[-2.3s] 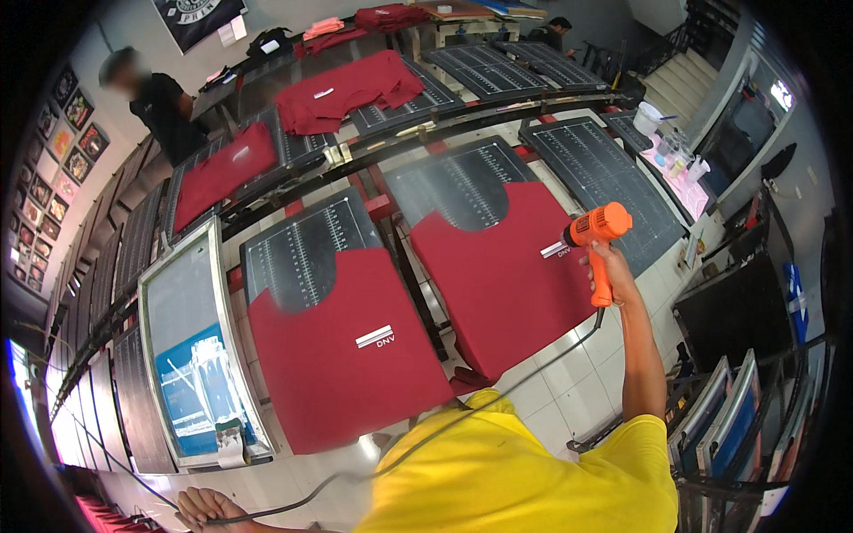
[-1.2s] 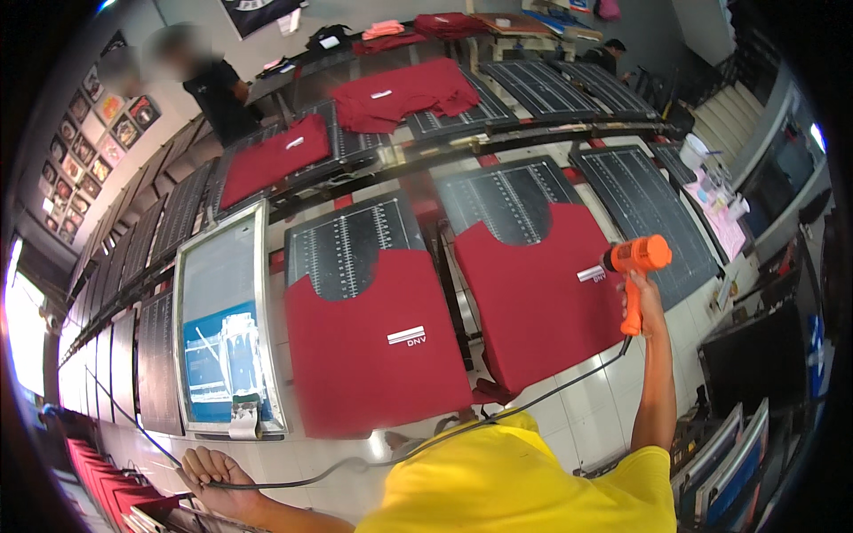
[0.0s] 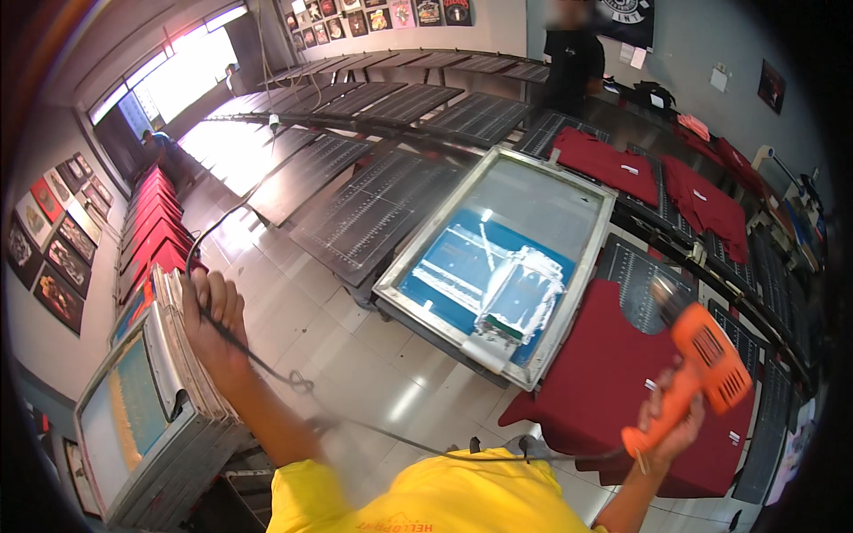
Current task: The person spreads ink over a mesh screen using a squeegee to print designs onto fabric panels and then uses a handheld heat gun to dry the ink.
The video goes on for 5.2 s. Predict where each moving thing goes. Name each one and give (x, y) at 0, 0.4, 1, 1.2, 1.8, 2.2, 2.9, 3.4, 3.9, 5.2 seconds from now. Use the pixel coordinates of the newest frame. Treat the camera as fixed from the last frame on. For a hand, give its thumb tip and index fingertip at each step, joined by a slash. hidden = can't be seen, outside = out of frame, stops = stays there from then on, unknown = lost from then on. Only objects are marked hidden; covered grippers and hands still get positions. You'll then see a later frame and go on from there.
orange heat gun: (701, 360) (402, 210) (350, 201) (363, 206) stops
metal-framed blue mesh screen: (504, 260) (504, 260) (504, 260) (504, 260) (504, 260) (504, 260) (522, 268) (577, 293) (638, 354) (643, 359)
left hand: (182, 277)/(204, 301) (184, 224)/(202, 237) (233, 205)/(240, 218) (274, 224)/(277, 236) (318, 265)/(304, 256) (343, 245)/(347, 242) (405, 256)/(398, 274) (441, 306)/(440, 315) (522, 372)/(517, 371) (532, 381)/(526, 378)
right hand: (700, 390)/(681, 359) (394, 230)/(388, 226) (345, 215)/(358, 214) (354, 220)/(368, 218) (375, 235)/(384, 222) (577, 351)/(585, 347) (561, 358)/(570, 350) (628, 400)/(632, 388) (672, 454)/(676, 442) (679, 449)/(682, 440)

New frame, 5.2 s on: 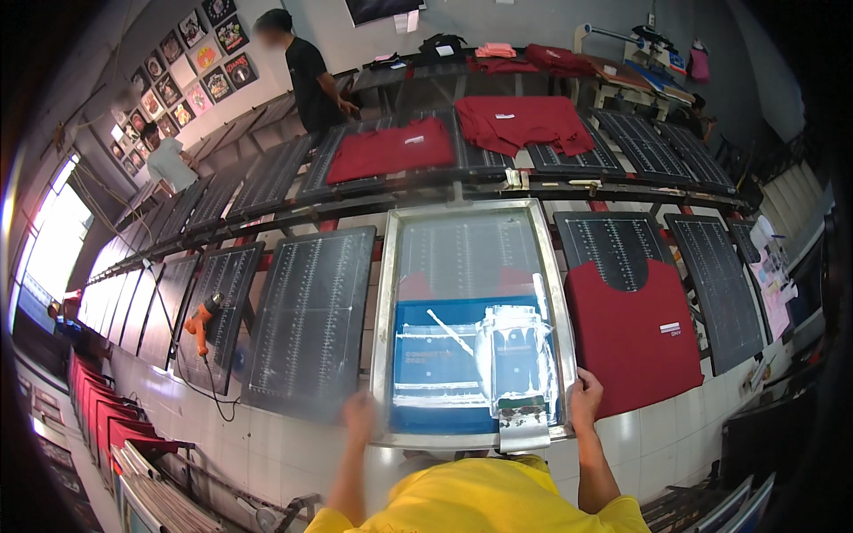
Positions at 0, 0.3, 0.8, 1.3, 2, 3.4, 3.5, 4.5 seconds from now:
metal-handled squeegee: (524, 424) (524, 424) (527, 413) (531, 346) (526, 339) (517, 409) (517, 414) (517, 378)
left hand: (369, 396)/(368, 394) (365, 392)/(362, 390) (451, 455)/(462, 463) (489, 442)/(503, 451) (486, 446)/(495, 457) (494, 434)/(498, 416) (497, 435)/(502, 417) (499, 399)/(510, 380)
right hand: (578, 381)/(577, 369) (576, 380)/(575, 368) (546, 441)/(538, 418) (543, 367)/(536, 349) (540, 351)/(538, 335) (541, 416)/(530, 403) (540, 419)/(530, 406) (537, 383)/(530, 375)

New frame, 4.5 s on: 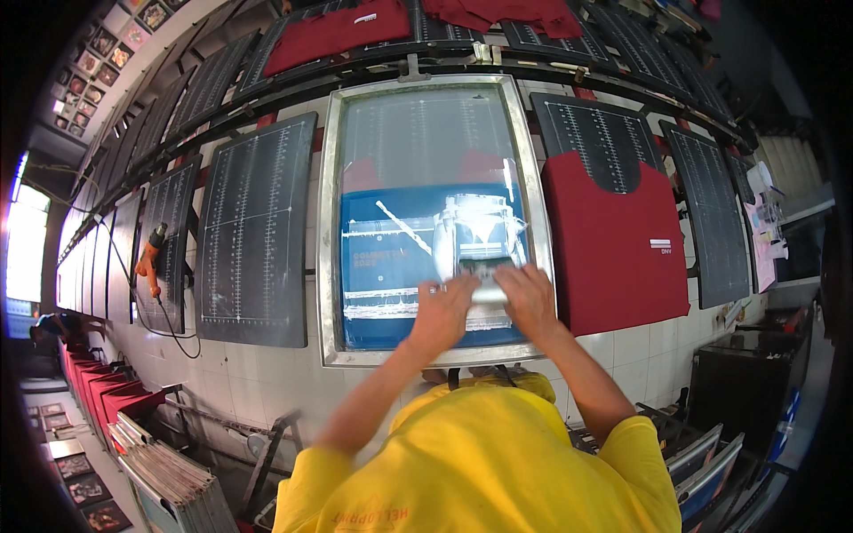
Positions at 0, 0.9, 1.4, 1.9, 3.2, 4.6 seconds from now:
metal-framed blue mesh screen: (431, 217) (431, 217) (430, 212) (438, 209) (444, 207) (449, 212)
metal-handled squeegee: (486, 280) (485, 336) (490, 338) stops
left hand: (465, 306)/(477, 284) (461, 371)/(472, 350) (317, 313)/(311, 304) (318, 304)/(320, 307) (332, 288)/(337, 285) (419, 372)/(432, 377)
right hand: (509, 290)/(501, 279) (496, 373)/(495, 337) (553, 301)/(553, 287) (554, 293)/(552, 280) (570, 301)/(568, 286) (513, 368)/(506, 340)

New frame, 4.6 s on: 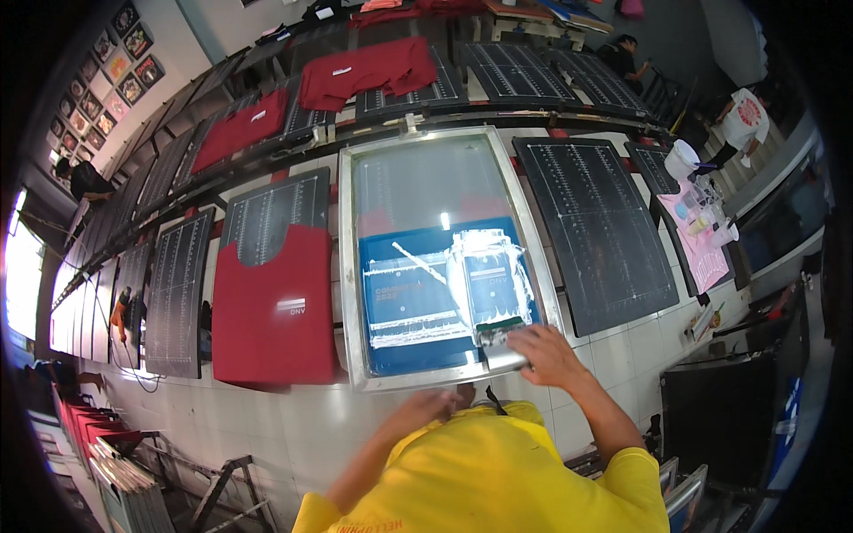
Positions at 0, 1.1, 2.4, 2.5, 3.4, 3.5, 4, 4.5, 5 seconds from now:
metal-handled squeegee: (504, 345) (514, 237) (503, 333) (504, 344) (496, 315) (490, 284) (501, 331) (505, 349) (667, 292)
left hand: (444, 391)/(454, 397) (472, 381)/(489, 388) (472, 368)/(474, 349) (484, 365)/(491, 341) (484, 335)/(492, 315) (477, 300)/(486, 282) (486, 352)/(498, 326) (473, 374)/(478, 350) (351, 349)/(344, 352)
right hand: (525, 369)/(514, 344) (518, 247)/(524, 238) (526, 343)/(517, 327) (526, 349)/(516, 335) (520, 317)/(511, 308) (514, 287)/(505, 278) (528, 329)/(519, 319) (526, 361)/(530, 334) (554, 310)/(555, 299)

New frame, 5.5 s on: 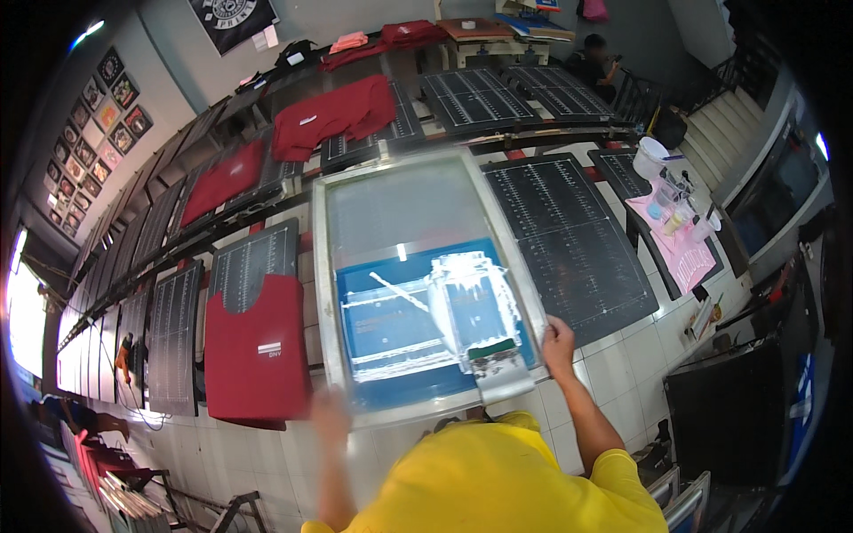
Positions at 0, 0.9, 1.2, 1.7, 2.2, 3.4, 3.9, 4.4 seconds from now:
orange heat gun: (123, 356) (123, 356) (123, 356) (123, 356) (123, 356) (123, 356) (129, 351) (109, 393)
metal-framed blue mesh screen: (420, 282) (565, 226) (563, 226) (558, 217) stops
left hand: (336, 386)/(334, 386) (525, 327)/(511, 311) (532, 329)/(513, 315) (477, 350)/(478, 341) (298, 421)/(305, 412) (148, 424)/(148, 423) (145, 400)/(140, 401) (121, 406)/(129, 399)
right hand: (549, 326)/(546, 316) (663, 280)/(660, 271) (661, 280)/(659, 272) (678, 260)/(678, 248) (476, 263)/(471, 245) (148, 371)/(151, 357) (145, 367)/(149, 350) (127, 405)/(121, 392)

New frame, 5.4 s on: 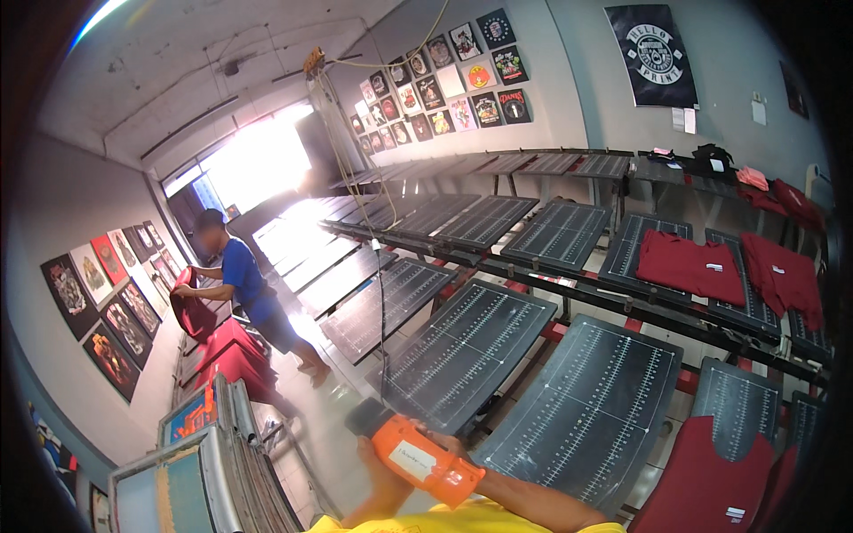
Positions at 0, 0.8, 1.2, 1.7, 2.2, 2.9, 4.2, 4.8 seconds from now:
orange heat gun: (414, 456) (414, 450) (416, 452) (430, 445) (557, 474) outside hidden hidden
left hand: (346, 435)/(399, 423) (349, 433)/(398, 418) (354, 433)/(401, 419) (387, 429)/(413, 411) (384, 400)/(369, 401) (450, 474)/(457, 474) outside/(592, 528) (633, 523)/(613, 515)
right hand: (417, 447)/(401, 433) (409, 455)/(401, 430) (410, 458)/(402, 432) (421, 456)/(417, 429) (518, 486)/(519, 474) outside unknown

